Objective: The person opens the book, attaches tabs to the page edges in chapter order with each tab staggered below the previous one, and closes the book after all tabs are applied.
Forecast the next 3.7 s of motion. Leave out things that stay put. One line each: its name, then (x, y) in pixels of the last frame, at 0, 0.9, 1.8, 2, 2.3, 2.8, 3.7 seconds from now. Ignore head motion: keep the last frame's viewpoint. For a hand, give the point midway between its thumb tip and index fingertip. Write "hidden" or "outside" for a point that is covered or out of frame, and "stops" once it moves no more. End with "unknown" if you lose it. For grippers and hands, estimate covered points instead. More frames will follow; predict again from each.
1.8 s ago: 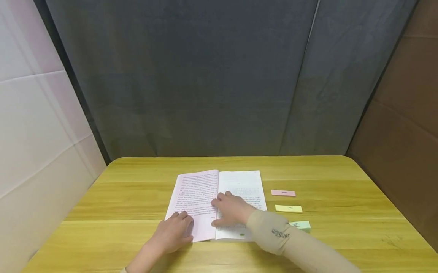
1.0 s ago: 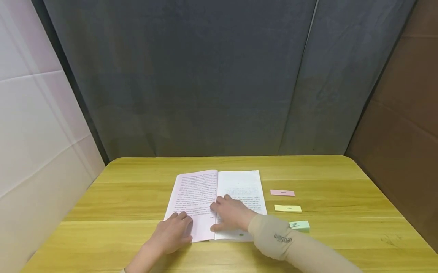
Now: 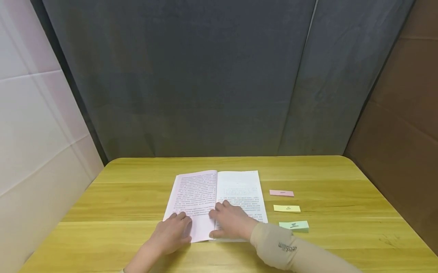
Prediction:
left hand: (181, 230) (181, 230) (180, 230) (180, 230) (180, 230) (184, 226) (220, 209)
right hand: (202, 226) (202, 230) (219, 224) (228, 221) (240, 216) (259, 206) (274, 198)

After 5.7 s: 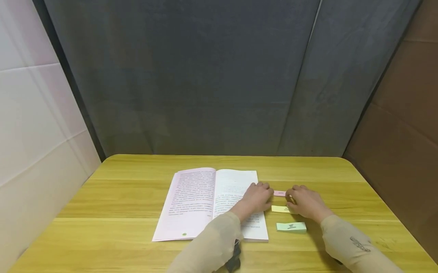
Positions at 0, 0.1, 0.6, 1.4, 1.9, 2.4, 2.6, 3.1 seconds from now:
pink sticky tab: (280, 193) (280, 193) (278, 193) (278, 194) (278, 195) (273, 196) (268, 198) (258, 204)
left hand: (260, 200) (260, 200) (260, 194) (258, 194) (258, 193) (254, 195) (250, 197) (239, 202)
right hand: (277, 201) (276, 201) (274, 199) (274, 199) (274, 197) (268, 198) (264, 199) (254, 204)

